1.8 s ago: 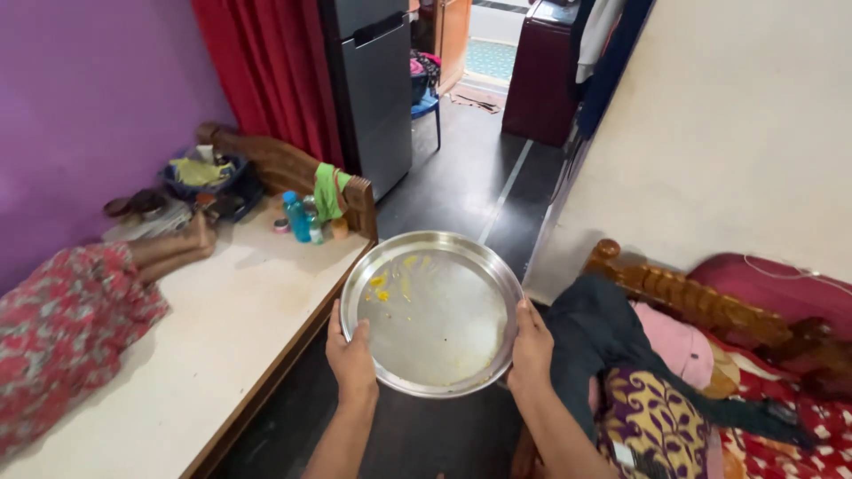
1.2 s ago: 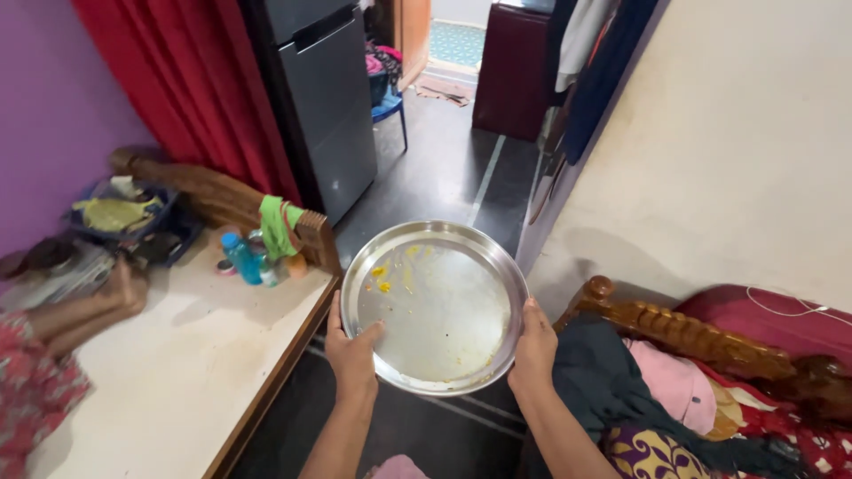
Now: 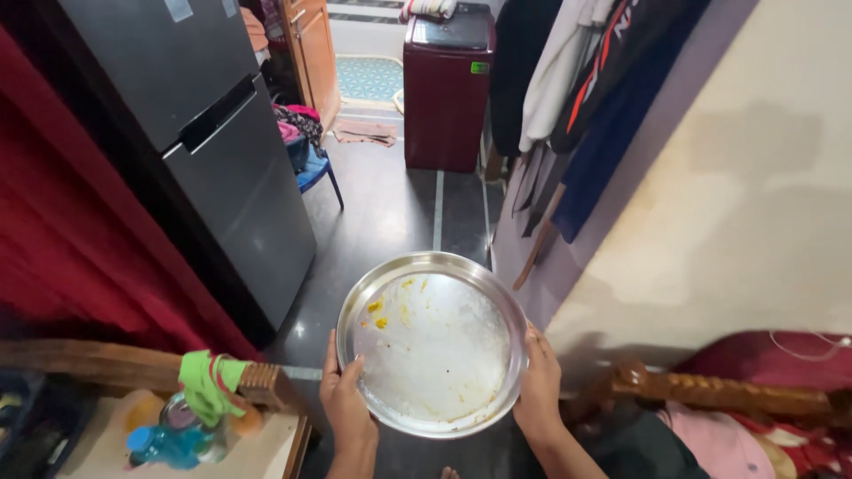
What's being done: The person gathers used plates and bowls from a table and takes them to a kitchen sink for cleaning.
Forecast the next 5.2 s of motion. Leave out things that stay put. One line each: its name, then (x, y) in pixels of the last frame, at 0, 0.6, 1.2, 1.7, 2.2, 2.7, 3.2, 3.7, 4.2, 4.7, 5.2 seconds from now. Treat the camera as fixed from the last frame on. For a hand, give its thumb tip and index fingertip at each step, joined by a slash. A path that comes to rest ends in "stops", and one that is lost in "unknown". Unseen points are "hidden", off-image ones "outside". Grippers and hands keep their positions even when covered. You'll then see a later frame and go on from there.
large steel plate with yellow food stains: (434, 345) (440, 195) (410, 123) (398, 97) (426, 64) (452, 42) (445, 25) (441, 12) (470, 7) outside outside
left hand: (363, 357)/(340, 326) (384, 195)/(364, 179) (362, 118)/(349, 107) (353, 86)/(345, 76) (386, 52)/(378, 45) (419, 33)/(409, 27) (417, 15)/(408, 11) (412, 0)/outside outside outside outside
right hand: (532, 331)/(517, 316) (516, 190)/(513, 193) (478, 123)/(474, 128) (465, 101)/(461, 106) (483, 69)/(480, 73) (503, 46)/(499, 49) (491, 33)/(489, 36) (484, 21)/(483, 23) (514, 19)/(513, 22) (570, 13)/(569, 14) (598, 15)/(601, 16)

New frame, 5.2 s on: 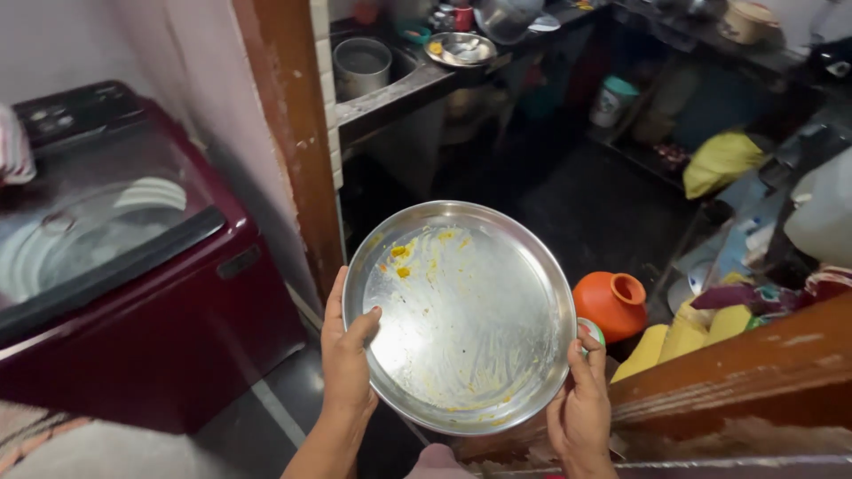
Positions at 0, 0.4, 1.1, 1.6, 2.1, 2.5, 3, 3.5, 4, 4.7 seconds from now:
large steel plate with yellow food stains: (459, 318) (455, 277) (512, 245) (579, 185) (555, 137) (531, 76) (495, 41) (482, 16) (454, 38) (424, 44)
left hand: (376, 314)/(351, 269) (367, 239)/(361, 214) (422, 194)/(452, 214) (510, 148)/(532, 167) (498, 97)/(517, 109) (477, 47)/(490, 64) (452, 19)/(459, 34) (444, 6)/(447, 20) (424, 32)/(426, 42) (398, 41)/(397, 53)
right hand: (581, 346)/(576, 331) (560, 309)/(555, 295) (606, 265)/(598, 258) (673, 188)/(665, 185) (636, 134)/(630, 133) (599, 68)/(593, 68) (552, 19)/(545, 23) outside (500, 14)/(495, 22) (489, 24)/(492, 27)

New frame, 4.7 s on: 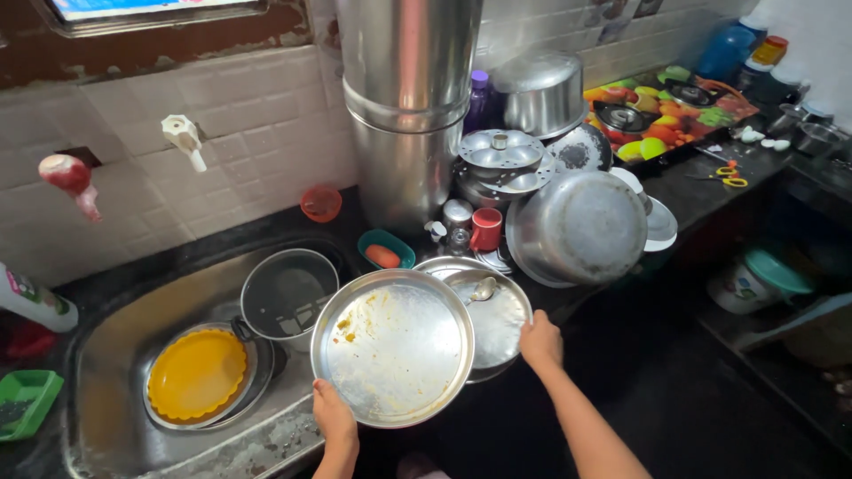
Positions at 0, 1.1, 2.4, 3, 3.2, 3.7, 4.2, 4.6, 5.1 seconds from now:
large steel plate with yellow food stains: (391, 347) (437, 332) (444, 332) (444, 332) (444, 332) (444, 332) hidden hidden hidden
small steel plate with a spoon: (487, 317) (514, 359) (470, 333) (470, 333) (470, 333) hidden hidden hidden hidden
left hand: (318, 381)/(328, 375) (402, 356)/(386, 345) (374, 416)/(339, 391) outside outside outside unknown
right hand: (527, 323)/(535, 324) (578, 375)/(588, 392) (438, 395)/(446, 378) outside outside outside outside outside unknown

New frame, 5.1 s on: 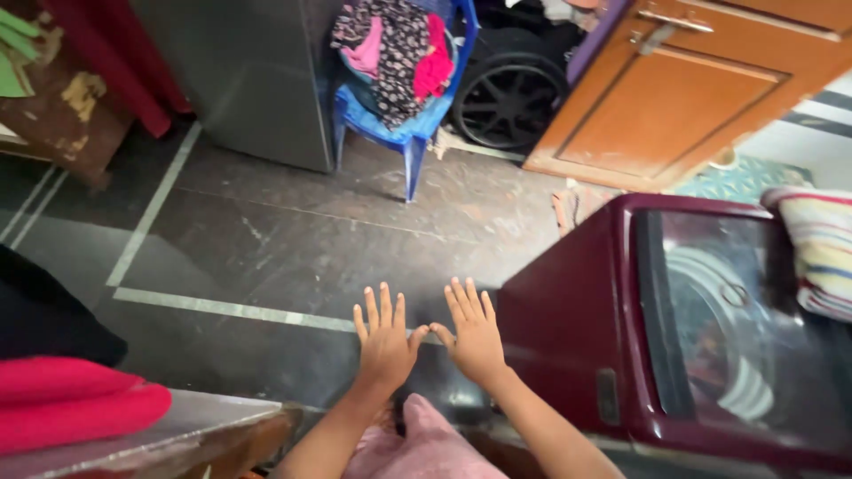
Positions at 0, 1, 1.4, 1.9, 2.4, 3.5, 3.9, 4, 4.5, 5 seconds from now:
left hand: (424, 331)/(398, 295) (352, 158)/(311, 134) (319, 137)/(274, 124) (250, 116)/(203, 111) (162, 93)/(120, 93) (9, 77)/outside outside outside outside outside
right hand: (432, 324)/(449, 286) (356, 155)/(349, 120) (325, 134)/(307, 104) (250, 110)/(229, 80) (156, 81)/(134, 58) outside outside outside outside outside

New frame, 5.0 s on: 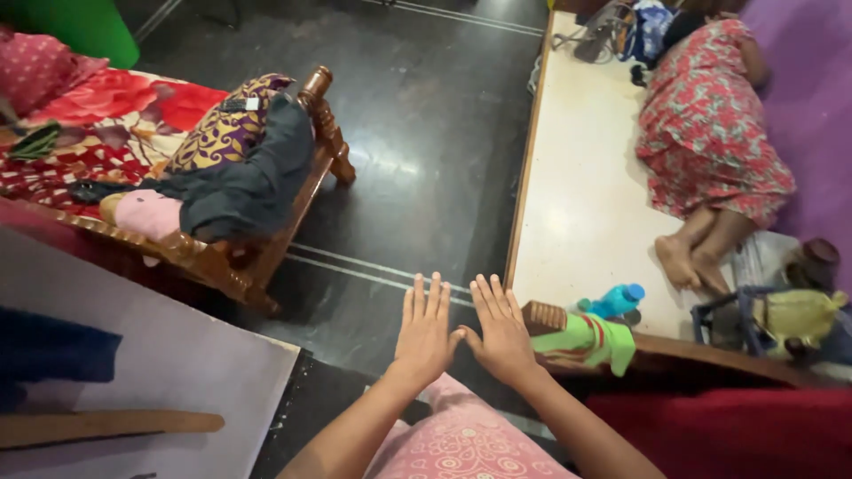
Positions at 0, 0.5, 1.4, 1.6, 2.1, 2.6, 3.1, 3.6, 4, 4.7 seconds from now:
left hand: (463, 332)/(443, 283) (455, 214)/(439, 181) (428, 50)/(411, 28) (428, 26)/(411, 7) outside outside outside outside outside outside
right hand: (463, 329)/(474, 283) (453, 211)/(464, 171) (425, 44)/(435, 17) (426, 22)/outside outside outside outside outside outside outside

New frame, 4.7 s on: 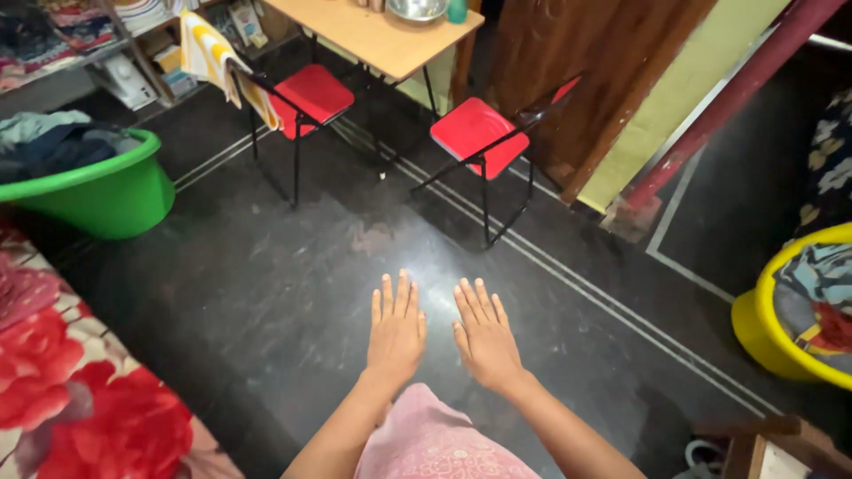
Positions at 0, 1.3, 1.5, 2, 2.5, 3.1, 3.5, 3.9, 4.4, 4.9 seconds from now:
left hand: (422, 314)/(411, 282) (404, 234)/(395, 205) (409, 214)/(399, 185) (410, 166)/(389, 138) (414, 134)/(392, 111) (416, 80)/(395, 60) (416, 58)/(397, 42) (407, 41)/(393, 30) (396, 31)/(382, 22) (383, 27)/(371, 15)
right hand: (455, 326)/(457, 289) (427, 238)/(431, 206) (426, 214)/(432, 183) (420, 162)/(425, 137) (418, 134)/(423, 113) (415, 84)/(414, 63) (414, 56)/(411, 37) (406, 37)/(402, 19) (394, 33)/(392, 18) (388, 25)/(389, 24)

